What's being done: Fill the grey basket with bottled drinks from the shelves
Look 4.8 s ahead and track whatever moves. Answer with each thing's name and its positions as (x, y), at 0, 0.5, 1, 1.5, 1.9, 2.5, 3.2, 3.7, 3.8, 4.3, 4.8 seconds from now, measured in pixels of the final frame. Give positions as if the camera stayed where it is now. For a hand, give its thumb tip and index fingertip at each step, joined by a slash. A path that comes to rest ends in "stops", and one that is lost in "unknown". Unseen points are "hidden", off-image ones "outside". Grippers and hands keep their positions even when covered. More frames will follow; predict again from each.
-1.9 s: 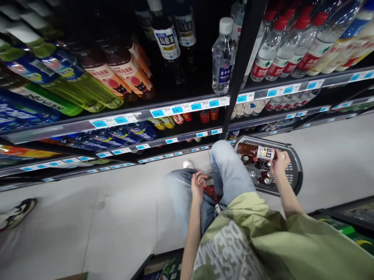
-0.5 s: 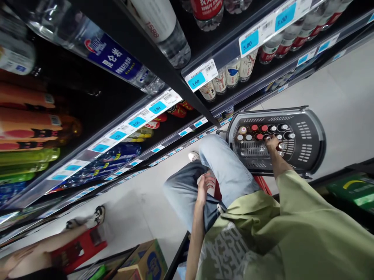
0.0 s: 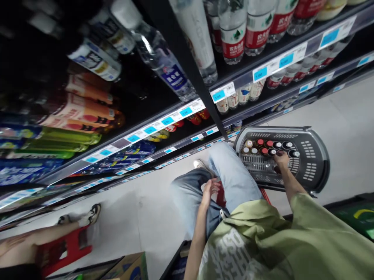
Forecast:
peach tea bottle with orange cat label: (87, 109) (87, 109) (87, 109) (81, 103) (85, 105) (195, 169) (197, 178) (207, 176) (207, 177) (206, 176) (205, 179)
left hand: (211, 179)/(217, 180) (204, 184)/(212, 181) (193, 189)/(200, 184) (181, 198)/(191, 189) (184, 194)/(195, 184) (192, 191)/(199, 179) (205, 192)/(201, 182) (215, 191)/(213, 182) (217, 191)/(213, 182) (216, 189)/(204, 179) (212, 195)/(215, 185)

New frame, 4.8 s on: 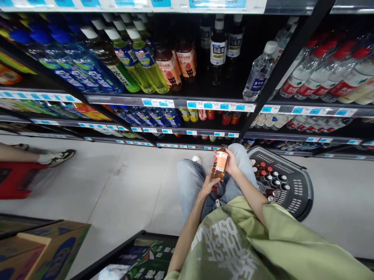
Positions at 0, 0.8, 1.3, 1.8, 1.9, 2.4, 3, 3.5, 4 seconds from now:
peach tea bottle with orange cat label: (220, 163) (218, 164) (218, 164) (221, 168) (222, 167) (218, 164) (219, 165) (232, 168) hidden
left hand: (221, 177)/(221, 175) (220, 173)/(214, 168) (219, 177)/(213, 165) (217, 179)/(225, 179) (218, 176)/(223, 176) (220, 176)/(212, 168) (215, 174)/(222, 179) (216, 168)/(223, 174) (223, 171)/(223, 173)
right hand: (225, 148)/(219, 150) (224, 150)/(221, 151) (222, 150)/(221, 151) (225, 150)/(222, 151) (225, 150)/(223, 151) (221, 150)/(221, 152) (222, 149)/(220, 152) (239, 160)/(244, 160) unknown

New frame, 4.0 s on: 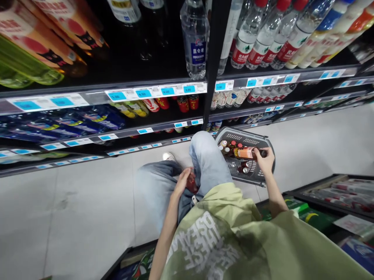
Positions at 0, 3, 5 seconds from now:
peach tea bottle with orange cat label: (36, 40) (36, 40) (117, 86)
left hand: (192, 168)/(194, 169) (200, 174)/(202, 174) unknown

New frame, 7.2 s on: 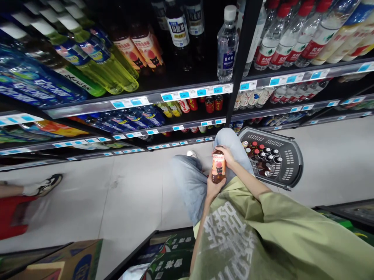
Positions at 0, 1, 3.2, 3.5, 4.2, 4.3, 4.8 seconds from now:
left hand: (227, 179)/(219, 170) (221, 179)/(223, 178) (223, 175)/(219, 172) (221, 175)/(220, 172) unknown

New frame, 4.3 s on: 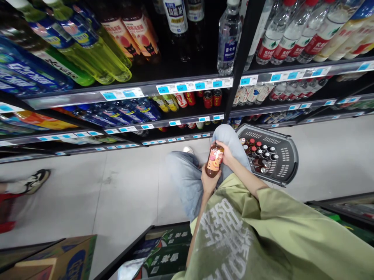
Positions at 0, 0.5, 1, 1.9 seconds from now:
peach tea bottle with orange cat label: (214, 159) (215, 163) (218, 167) (262, 158)
left hand: (220, 171)/(208, 163) (216, 173)/(218, 170) (205, 171)/(216, 174) (216, 164)/(220, 169)
right hand: (215, 141)/(215, 143) (213, 143)/(212, 144) (217, 154)/(223, 153) (263, 154)/(268, 154)

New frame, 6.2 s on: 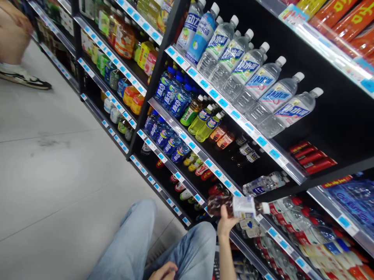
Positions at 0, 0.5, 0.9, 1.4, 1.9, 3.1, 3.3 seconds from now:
dark oolong tea bottle with white label: (237, 207) (191, 242) (186, 239) (193, 253) (191, 252) stops
right hand: (224, 203)/(234, 200) (187, 240)/(192, 236) (179, 242)/(188, 237) (210, 234)/(203, 231) unknown

